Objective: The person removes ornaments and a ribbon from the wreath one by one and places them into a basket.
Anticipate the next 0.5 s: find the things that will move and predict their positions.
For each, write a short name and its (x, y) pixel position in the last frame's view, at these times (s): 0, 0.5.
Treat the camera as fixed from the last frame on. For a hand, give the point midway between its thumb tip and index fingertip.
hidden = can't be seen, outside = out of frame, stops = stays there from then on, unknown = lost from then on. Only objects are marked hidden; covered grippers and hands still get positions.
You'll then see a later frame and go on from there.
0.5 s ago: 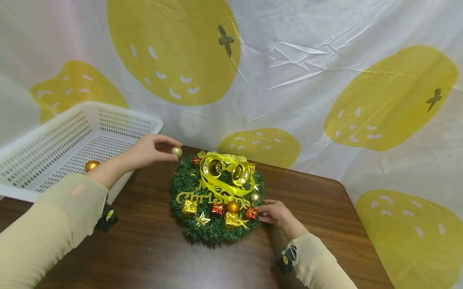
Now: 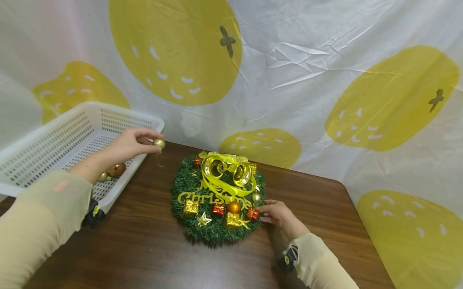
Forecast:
small pale gold ball ornament: (160, 144) (146, 141)
left hand: (170, 143) (158, 139)

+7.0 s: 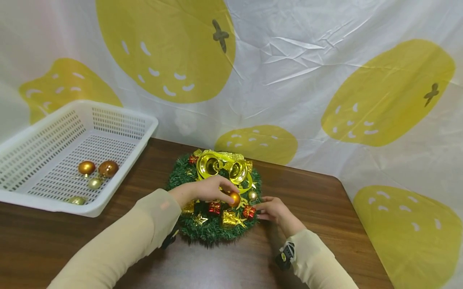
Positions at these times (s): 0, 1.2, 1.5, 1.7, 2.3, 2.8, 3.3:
orange ball ornament: (234, 198) (230, 178) (225, 173) (220, 171) (202, 159) (185, 148) (161, 137)
left hand: (240, 194) (235, 175) (231, 170) (226, 167) (209, 157) (194, 147) (171, 134)

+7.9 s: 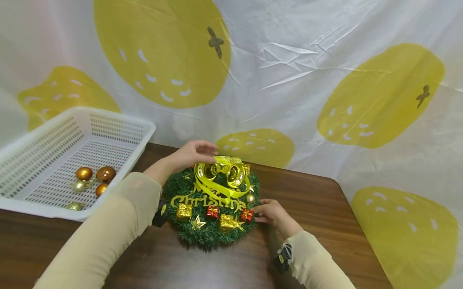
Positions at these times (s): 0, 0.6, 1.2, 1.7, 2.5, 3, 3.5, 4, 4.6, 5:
small pale gold ball ornament: (250, 197) (250, 197) (250, 197) (250, 197) (251, 199) (252, 198) (255, 193) (254, 186) (244, 175) (233, 167)
left hand: (221, 154) (244, 168) (259, 182) (261, 189) (255, 197) (256, 196) (261, 192) (259, 183) (249, 172) (240, 165)

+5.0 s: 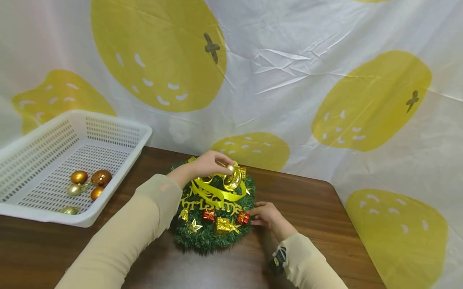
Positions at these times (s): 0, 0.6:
small pale gold ball ornament: (229, 169) (211, 160)
left hand: (236, 168) (218, 159)

